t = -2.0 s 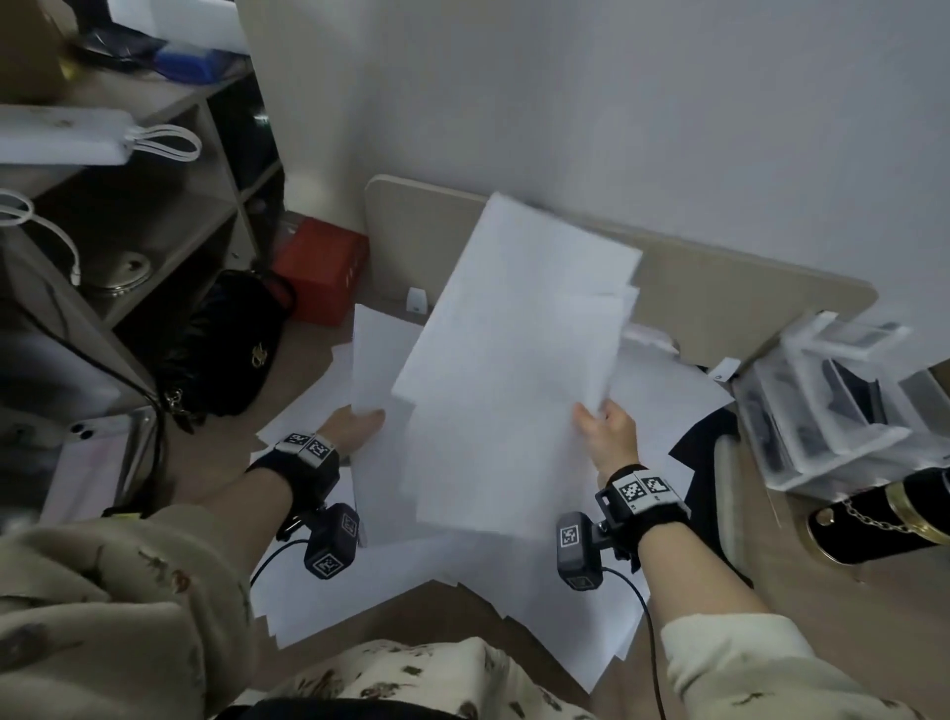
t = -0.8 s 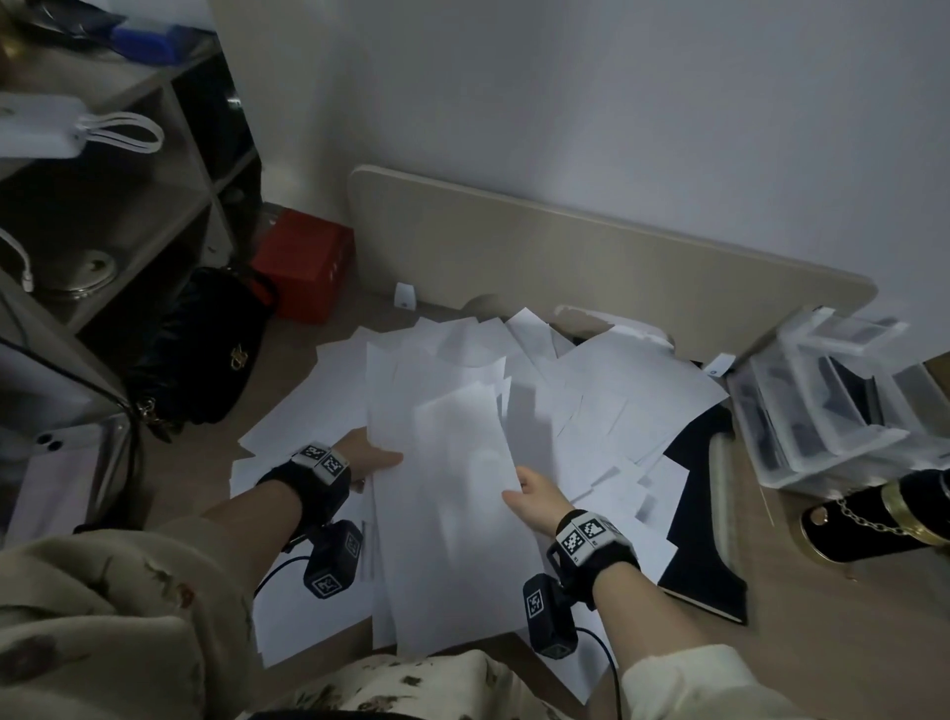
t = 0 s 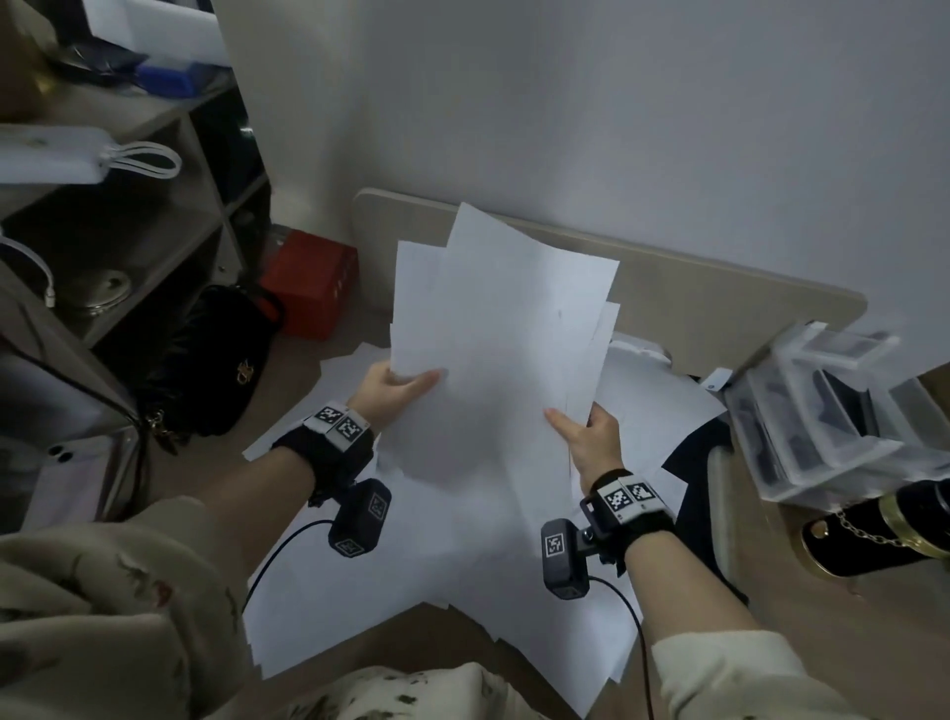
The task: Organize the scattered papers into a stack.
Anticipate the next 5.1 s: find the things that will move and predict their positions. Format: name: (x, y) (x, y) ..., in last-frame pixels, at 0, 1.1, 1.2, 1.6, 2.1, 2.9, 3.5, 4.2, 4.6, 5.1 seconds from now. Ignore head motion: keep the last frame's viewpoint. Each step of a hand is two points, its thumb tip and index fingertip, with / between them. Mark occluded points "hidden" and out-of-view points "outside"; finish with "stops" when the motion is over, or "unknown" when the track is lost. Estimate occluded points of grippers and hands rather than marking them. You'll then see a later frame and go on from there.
stack of white paper: (493, 364) (485, 399) (489, 399) (482, 401) (485, 400) (482, 409) (448, 410) (395, 490) (390, 494) (381, 497)
left hand: (440, 372)/(440, 373) (449, 364)/(440, 339) (451, 380)/(443, 359) (443, 375)/(436, 360) (429, 314)/(429, 322) (455, 406)/(447, 380) (414, 387)/(421, 391) (350, 461)/(335, 460) (344, 465)/(331, 465) (340, 468)/(327, 466)
right hand: (543, 411)/(549, 403) (538, 405)/(545, 389) (531, 418)/(541, 401) (522, 407)/(531, 393) (584, 351)/(585, 403) (527, 403)/(537, 399) (513, 389)/(512, 388) (512, 503)/(540, 487) (515, 507)/(544, 515) (495, 487)/(503, 500)

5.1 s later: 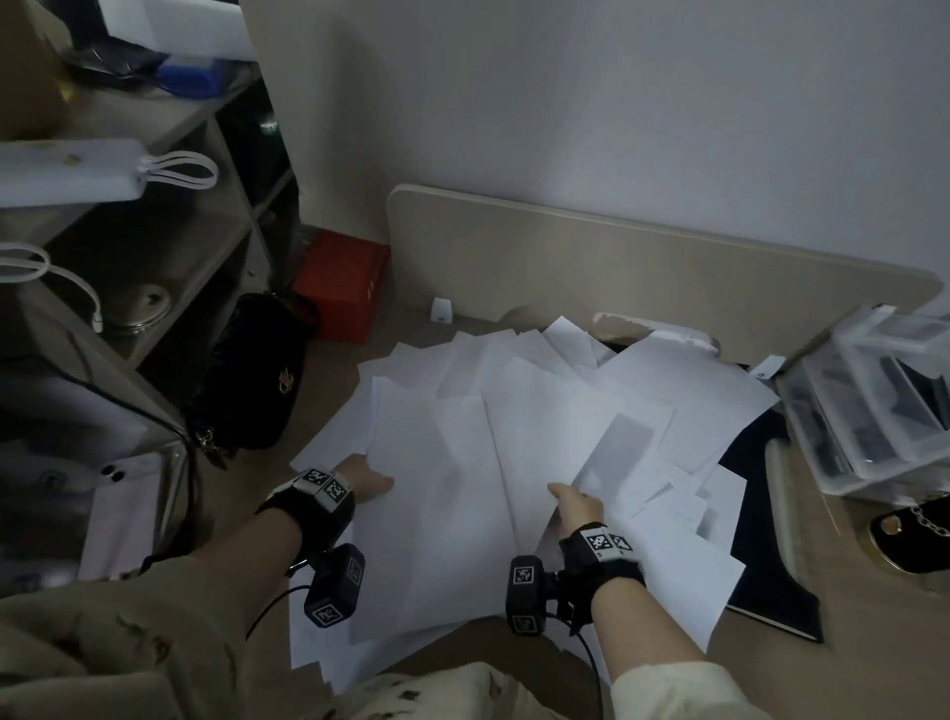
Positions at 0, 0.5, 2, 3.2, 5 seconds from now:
stack of white paper: (433, 505) (423, 501) (473, 491) (460, 515) (476, 508)
few white paper sheets: (546, 438) (567, 418) (600, 438) hidden hidden
left hand: (391, 478)/(376, 475) (377, 469)/(366, 463) (429, 430)/(421, 448) (413, 471)/(391, 457) (420, 466)/(393, 433)
right hand: (549, 492)/(556, 503) (609, 491)/(616, 491) (644, 480)/(642, 471) (572, 471)/(578, 490) unknown

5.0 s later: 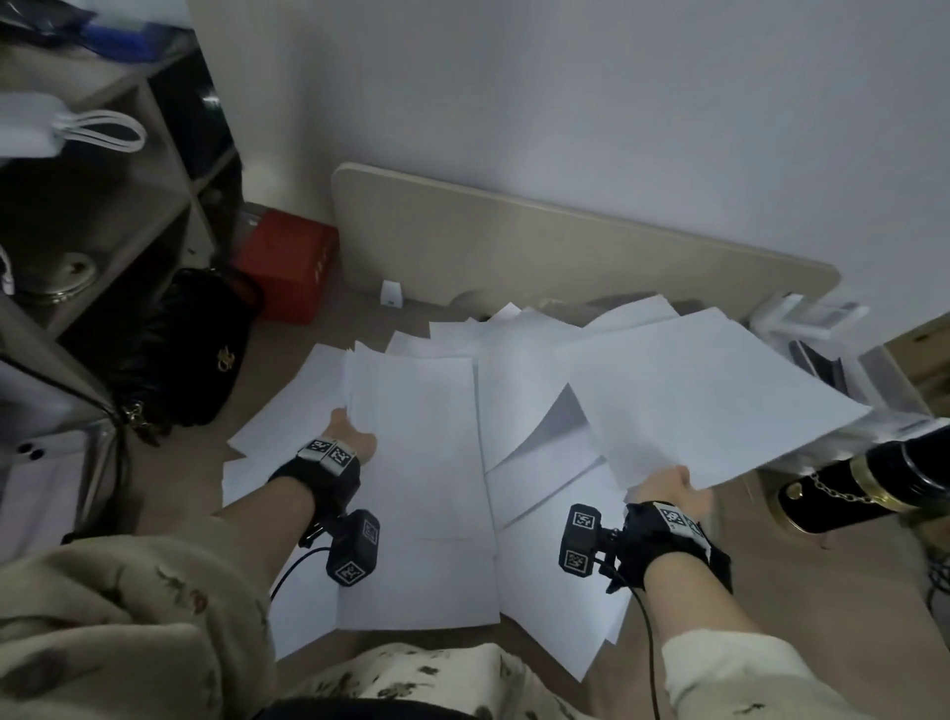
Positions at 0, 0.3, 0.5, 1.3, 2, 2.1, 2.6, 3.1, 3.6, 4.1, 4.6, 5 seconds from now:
stack of white paper: (419, 482) (423, 488) (425, 491) (429, 491) (429, 505) (428, 505) (432, 506) (427, 507) (419, 499) (417, 499) (425, 496) (425, 500)
few white paper sheets: hidden (637, 380) (549, 396) (551, 378) (504, 362) (499, 392) (488, 422) (497, 428) (485, 432) hidden hidden hidden
left hand: (362, 441)/(337, 410) (367, 443)/(356, 417) (374, 441)/(365, 417) (394, 456)/(370, 420) (382, 441)/(368, 425) (381, 436)/(372, 427) (398, 445)/(371, 427) (374, 420)/(352, 419) (382, 442)/(351, 430) (374, 432)/(350, 441) (379, 479)/(350, 437) (375, 478)/(350, 440)

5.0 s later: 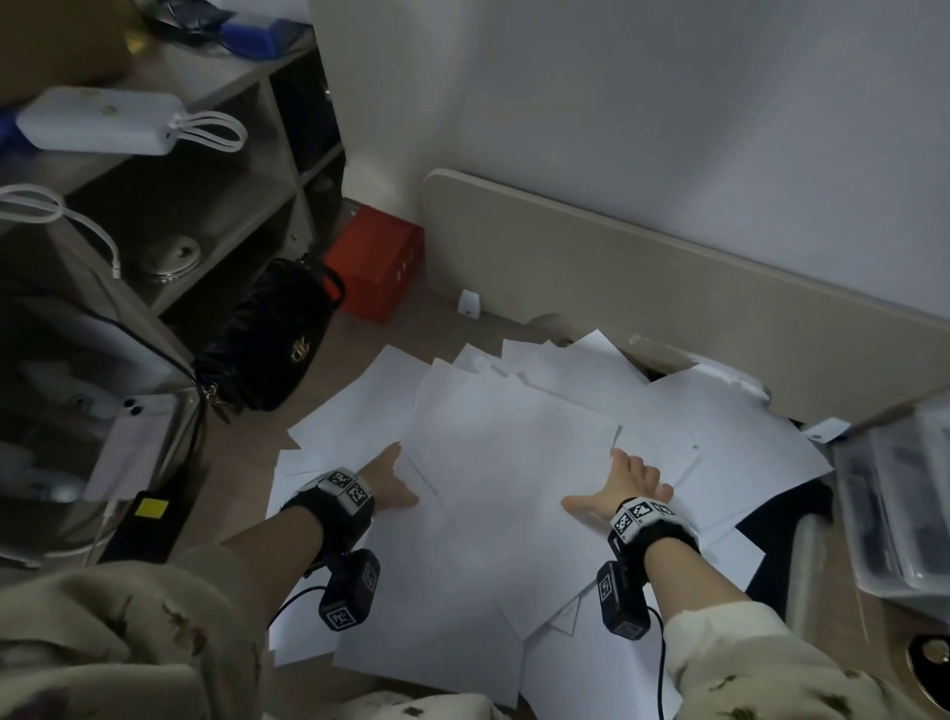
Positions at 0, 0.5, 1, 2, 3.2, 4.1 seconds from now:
stack of white paper: (460, 531) (464, 529) (473, 538) (480, 500) stops
white paper sheet: hidden hidden hidden (622, 516) (607, 522) (603, 507)
left hand: (413, 498)/(398, 450) (422, 483)/(396, 442) (435, 503)/(407, 452) (422, 464)/(419, 429) (406, 455)/(400, 417) (412, 460)/(415, 427)
right hand: (566, 500)/(616, 454) (597, 533)/(617, 539) (609, 541)/(623, 546) (614, 541)/(634, 525) (651, 503)/(674, 495) (634, 511)/(643, 513)

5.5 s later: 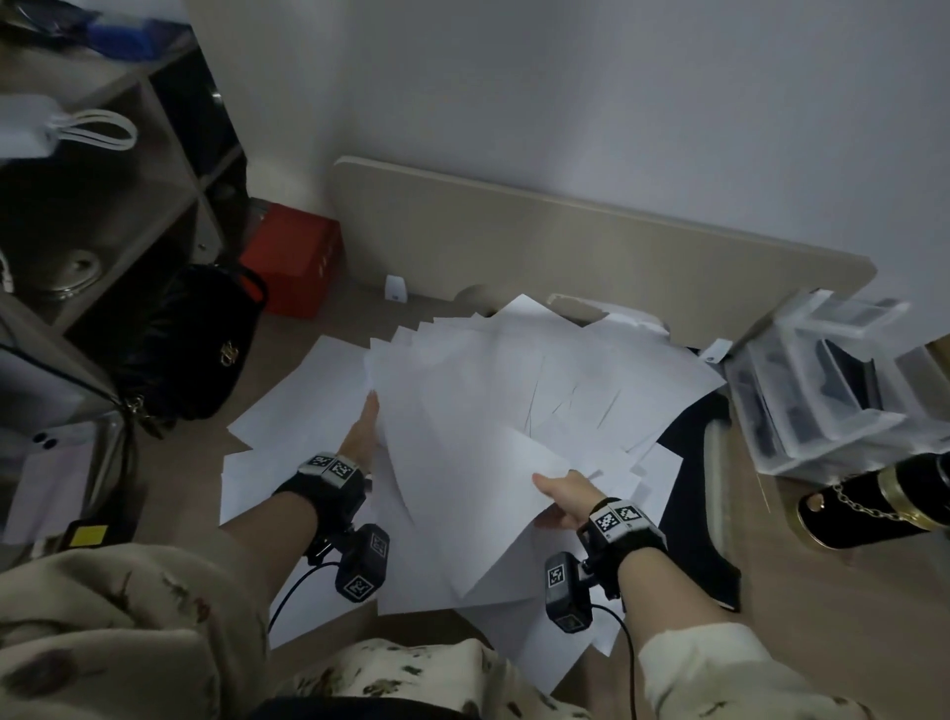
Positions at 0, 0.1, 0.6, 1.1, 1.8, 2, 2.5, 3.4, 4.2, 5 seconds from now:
stack of white paper: (445, 475) (448, 472) (441, 472) (431, 475) (427, 479) (423, 482) (441, 481) (450, 483) (469, 480) (498, 359)
white paper sheet: hidden hidden (574, 390) (574, 390) (560, 354) (568, 363) (626, 386) (502, 464) hidden hidden
left hand: (384, 390)/(386, 418) (376, 387)/(381, 417) (381, 444)/(369, 437) (373, 445)/(360, 438) (366, 449)/(354, 441) (367, 449)/(352, 441) (373, 463)/(357, 446) (391, 440)/(371, 444) (413, 469)/(400, 459) (417, 405)/(419, 397)
right hand: (525, 476)/(542, 487) (535, 470)/(547, 480) (553, 431)/(550, 448) (541, 439)/(563, 426) (560, 422)/(550, 421) (585, 410)/(596, 401) (640, 386)/(659, 369) (548, 495)/(539, 480) (527, 481)/(528, 465) (558, 418)/(558, 412)

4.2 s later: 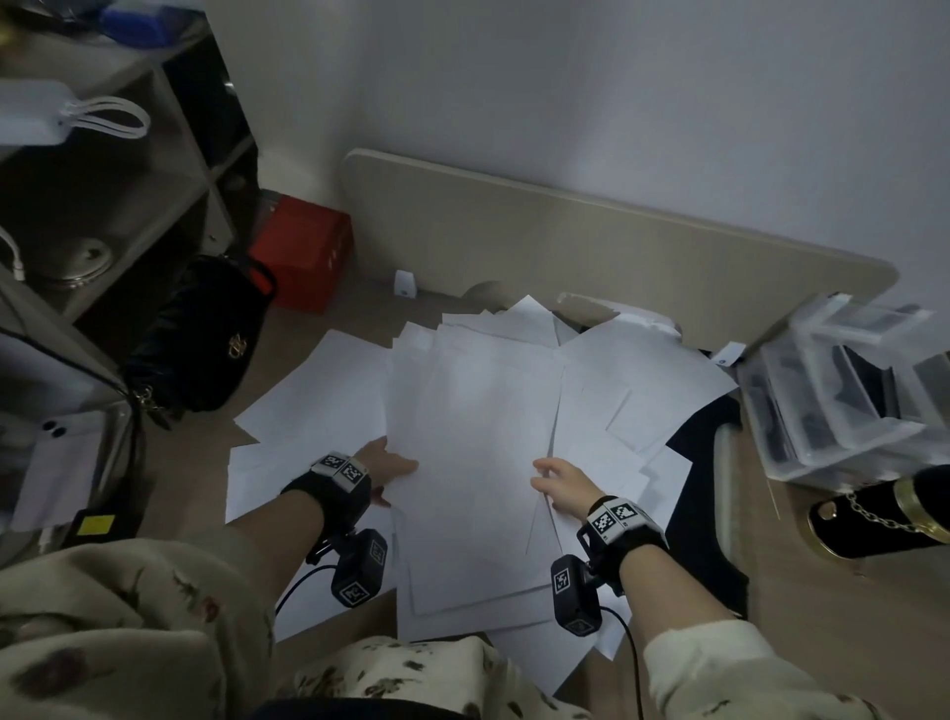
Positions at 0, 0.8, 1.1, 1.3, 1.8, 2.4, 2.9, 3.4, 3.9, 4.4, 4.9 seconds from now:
stack of white paper: (475, 478) (508, 358) (517, 311) (529, 296) (519, 318) (498, 369) (494, 378) (492, 368) (486, 361) (460, 362) (459, 368)
left hand: (419, 466)/(406, 456) (425, 403)/(427, 394) (427, 377)/(431, 370) (431, 371)/(436, 366) (440, 369)/(415, 334) (427, 323)/(392, 297) (413, 293)/(405, 288) (439, 301)/(424, 298) (444, 351)/(427, 330) (401, 270)/(393, 286) (399, 273)/(396, 289)
right hand: (533, 481)/(534, 464) (566, 418)/(567, 412) (573, 390)/(588, 404) (583, 385)/(588, 387) (559, 396)/(580, 391) (563, 376)/(591, 349) (549, 358)/(586, 329) (539, 368)/(561, 338) (527, 380)/(535, 371) (547, 303)/(550, 305) (555, 304)/(554, 311)

